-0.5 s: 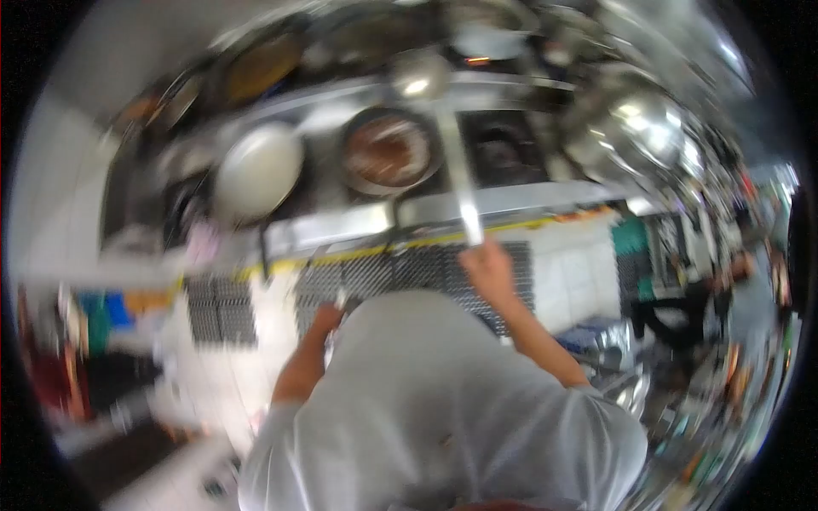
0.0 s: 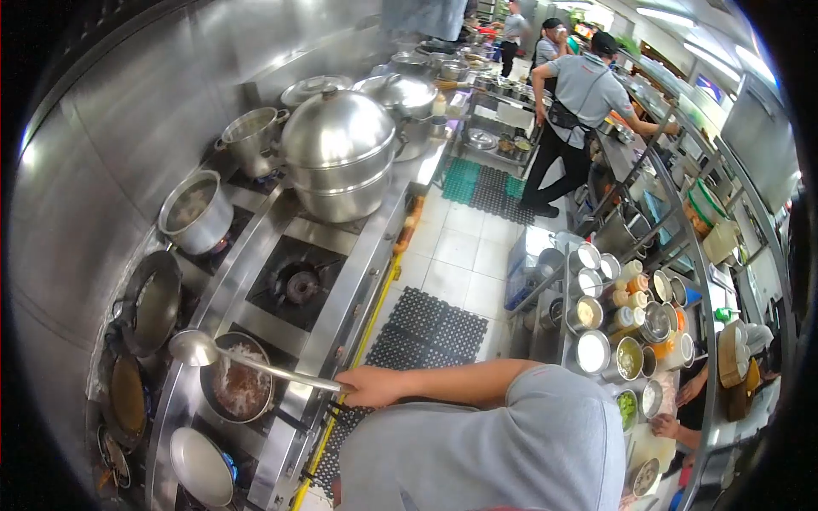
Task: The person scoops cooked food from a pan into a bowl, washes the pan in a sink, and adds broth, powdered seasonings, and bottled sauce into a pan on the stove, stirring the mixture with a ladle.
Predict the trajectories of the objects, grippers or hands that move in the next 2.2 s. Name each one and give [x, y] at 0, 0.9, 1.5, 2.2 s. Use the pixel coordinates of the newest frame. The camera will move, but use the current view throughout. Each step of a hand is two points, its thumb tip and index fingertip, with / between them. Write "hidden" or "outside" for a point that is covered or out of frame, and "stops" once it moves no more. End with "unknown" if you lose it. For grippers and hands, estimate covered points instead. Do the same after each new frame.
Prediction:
long steel ladle: [245, 363] [296, 398] [322, 350] [487, 328]
left hand: [349, 459]/[348, 463] [348, 474]/[345, 471] [361, 456]/[356, 452] [400, 379]/[393, 381]
right hand: [348, 399]/[349, 393] [384, 460]/[380, 448] [413, 424]/[410, 415] [493, 374]/[497, 374]

